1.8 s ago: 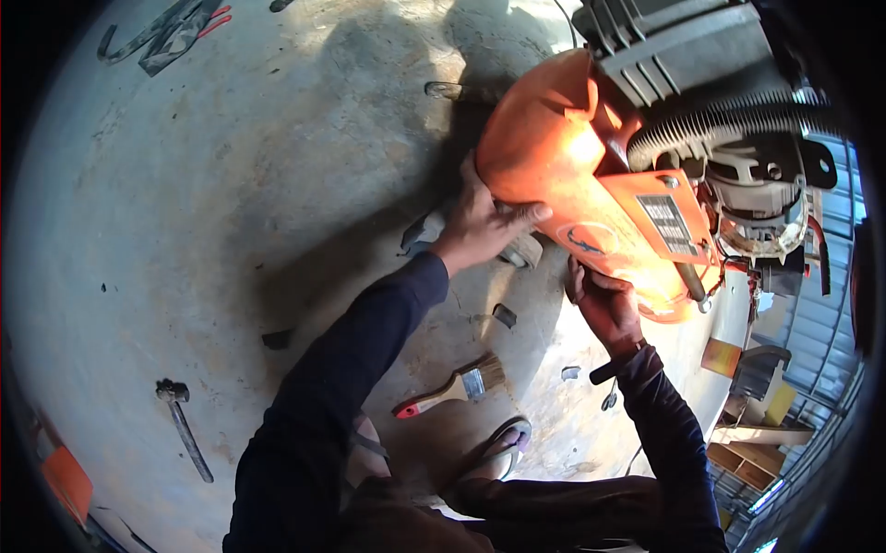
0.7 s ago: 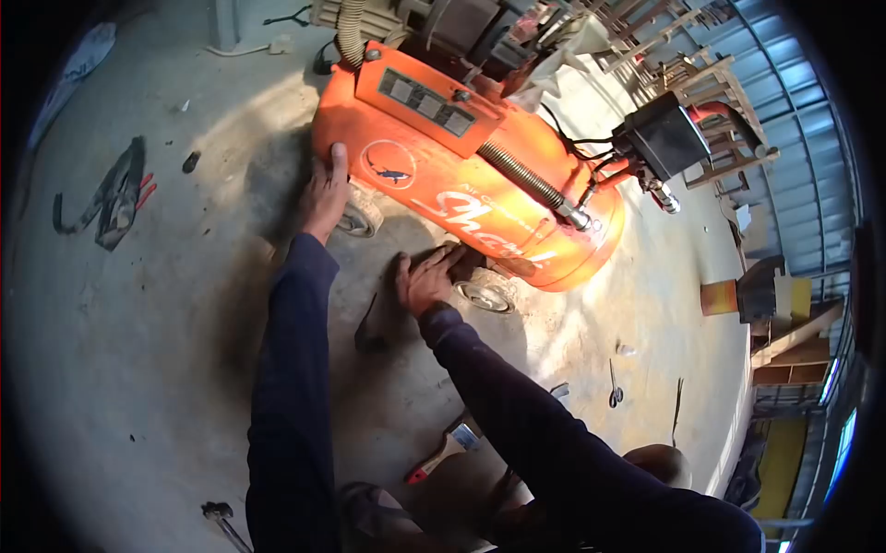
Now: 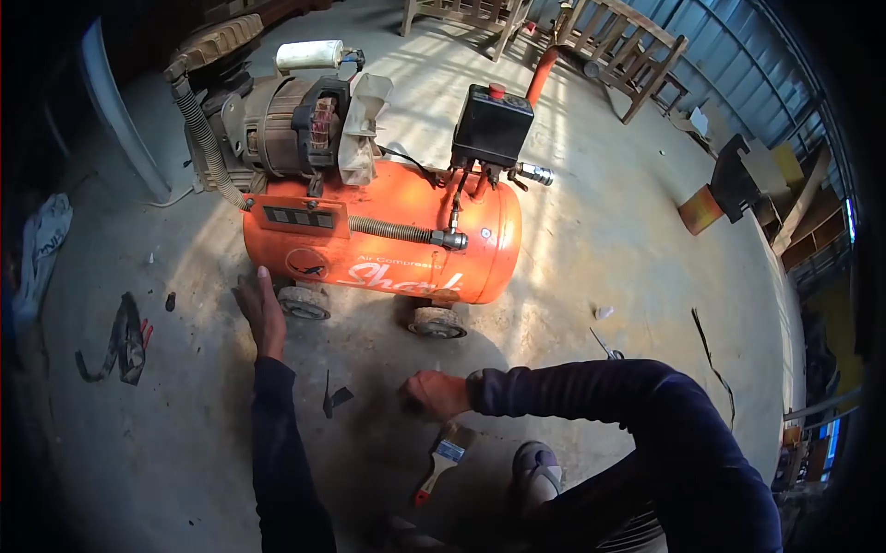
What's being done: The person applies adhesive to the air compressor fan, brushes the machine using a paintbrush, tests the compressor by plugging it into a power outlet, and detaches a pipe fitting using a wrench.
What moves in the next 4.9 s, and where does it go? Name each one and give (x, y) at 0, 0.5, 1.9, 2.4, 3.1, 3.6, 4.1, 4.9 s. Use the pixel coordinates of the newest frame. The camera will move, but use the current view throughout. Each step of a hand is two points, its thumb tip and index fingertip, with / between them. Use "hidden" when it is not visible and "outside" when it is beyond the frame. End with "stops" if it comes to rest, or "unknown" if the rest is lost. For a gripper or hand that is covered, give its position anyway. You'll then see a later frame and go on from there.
flat metal wrench: (404, 286) (473, 215) (475, 226) stops
left hand: (260, 271)/(242, 275) (404, 246)/(399, 219) (445, 224)/(445, 218) (441, 218)/(438, 210) (438, 224)/(430, 216) (449, 228)/(447, 213) (443, 226)/(436, 218) (443, 223)/(438, 219)
right hand: (417, 407)/(404, 399) (505, 222)/(507, 221) (515, 249)/(507, 233) (521, 236)/(513, 219) (504, 221)/(506, 218) (514, 246)/(509, 233) (509, 216)/(503, 209) (500, 224)/(504, 224)

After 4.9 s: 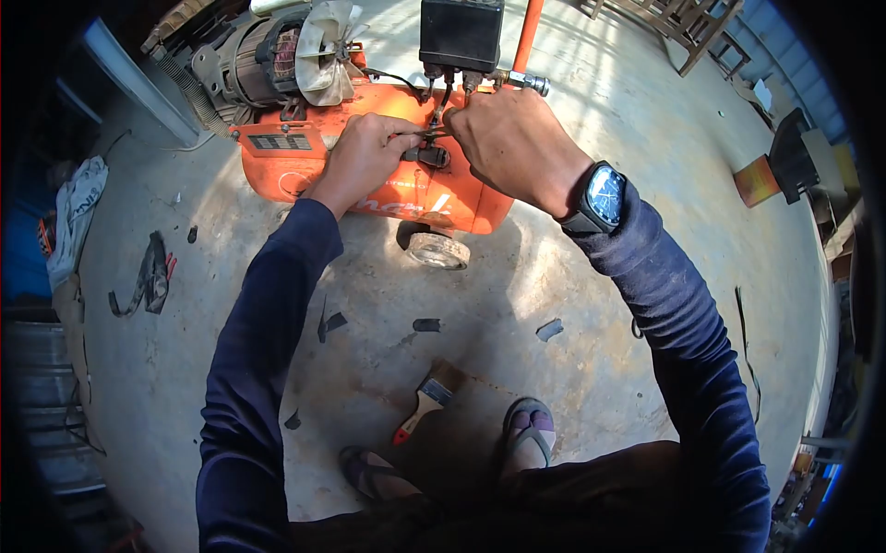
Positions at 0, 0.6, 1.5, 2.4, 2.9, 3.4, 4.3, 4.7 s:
flat metal wrench: (440, 133) (457, 140) (440, 131) (452, 131) (434, 131) (440, 135) (452, 136) (427, 131)
right hand: (467, 133)/(477, 135) (508, 161)/(500, 138) (473, 139)/(478, 131) (493, 139)/(475, 121) (469, 130)/(457, 117) (484, 148)/(472, 133) (490, 142)/(491, 136) (461, 124)/(467, 123)

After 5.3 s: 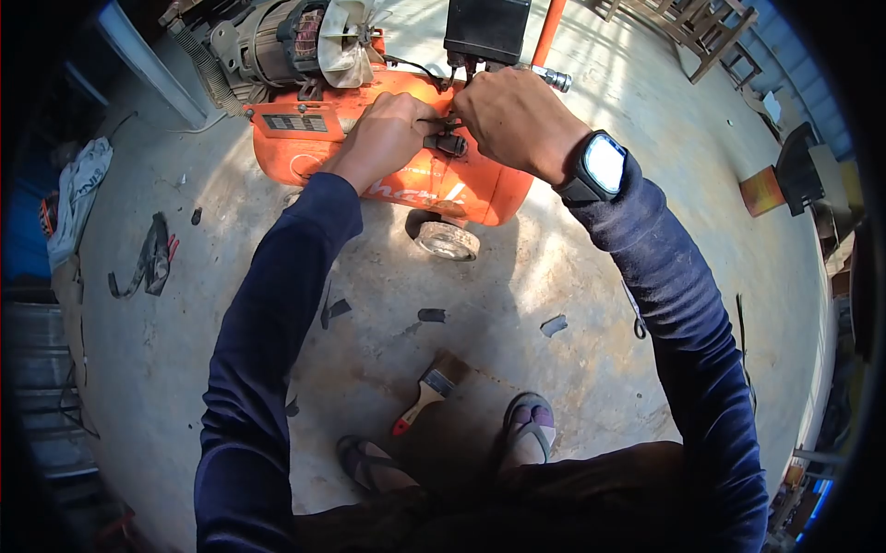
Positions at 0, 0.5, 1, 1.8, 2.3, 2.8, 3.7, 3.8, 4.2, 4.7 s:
flat metal wrench: (447, 120) (452, 120) (474, 129) (448, 120) (465, 118) (443, 123) (464, 113) (459, 114) (451, 119) (483, 129)
left hand: (428, 126)/(436, 125) (430, 122)/(437, 120) (442, 126)/(437, 120) (424, 127)/(431, 124) (433, 121)/(432, 115) (432, 124)/(435, 118) (433, 121)/(428, 114) (433, 122)/(430, 116) (432, 121)/(432, 117) (446, 123)/(439, 117)
right hand: (470, 114)/(480, 120) (475, 122)/(484, 124) (512, 149)/(506, 136) (477, 120)/(487, 121) (501, 119)/(504, 112) (456, 109)/(470, 111) (512, 124)/(503, 111) (499, 116)/(493, 107) (483, 120)/(489, 119) (523, 148)/(520, 134)

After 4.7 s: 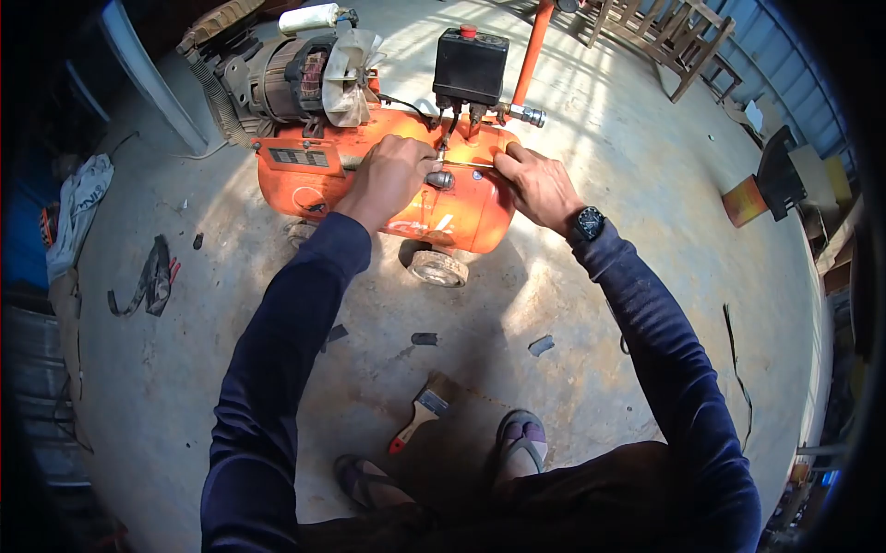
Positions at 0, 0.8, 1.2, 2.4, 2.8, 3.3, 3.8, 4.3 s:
flat metal wrench: (468, 165) (446, 152) (443, 158) (456, 154) (446, 158) (457, 157) (456, 157) (476, 166)
left hand: (434, 160)/(429, 154) (422, 155)/(419, 153) (416, 157)/(416, 152) (421, 156)/(416, 153) (425, 164)/(418, 159) (423, 160)/(423, 159) (425, 160)/(425, 157) (432, 156)/(429, 151)
right hand: (503, 180)/(500, 168) (480, 152)/(478, 147) (468, 157)/(477, 158) (493, 159)/(494, 150) (473, 147)/(481, 147) (485, 154)/(482, 149) (490, 158)/(478, 151) (514, 178)/(514, 170)

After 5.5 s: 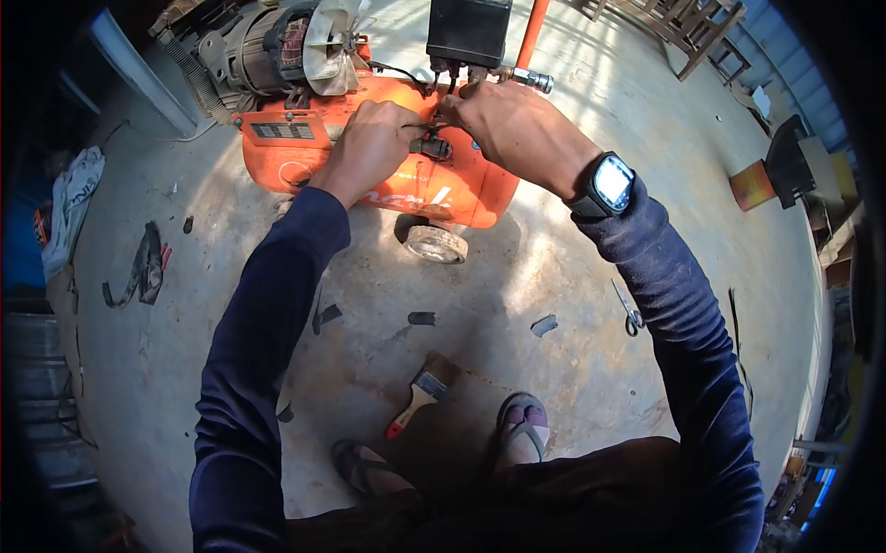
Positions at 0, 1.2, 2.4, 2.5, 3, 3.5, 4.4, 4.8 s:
flat metal wrench: (436, 124) (445, 121) (440, 125) (441, 124) (457, 127) (451, 122) (474, 138) (450, 124)
left hand: (416, 128)/(419, 123) (413, 126)/(423, 121) (416, 128)/(418, 123) (416, 128)/(420, 123) (418, 128)/(421, 124) (410, 125)/(409, 122) (435, 132)/(427, 131) (418, 128)/(415, 124)
right hand: (465, 119)/(464, 116) (483, 124)/(459, 110) (469, 124)/(472, 120) (466, 121)/(471, 120) (493, 140)/(486, 131) (494, 132)/(491, 121) (511, 151)/(506, 139) (495, 131)/(480, 116)

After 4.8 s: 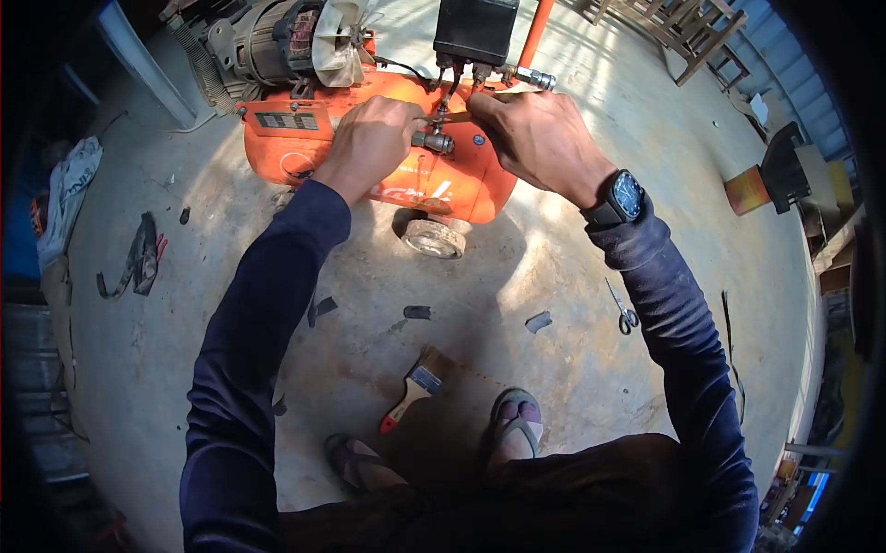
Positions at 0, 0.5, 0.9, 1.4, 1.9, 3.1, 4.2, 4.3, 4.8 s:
flat metal wrench: (454, 118) (456, 114) (459, 121) (467, 131) (464, 138) (471, 128) (452, 113) (449, 112) (479, 134)
right hand: (498, 125)/(483, 111) (501, 118)/(476, 100) (500, 137)/(487, 120) (509, 146)/(503, 131) (502, 159)/(505, 155) (513, 149)/(504, 129) (489, 119)/(490, 111) (485, 120)/(485, 113) (520, 151)/(513, 141)

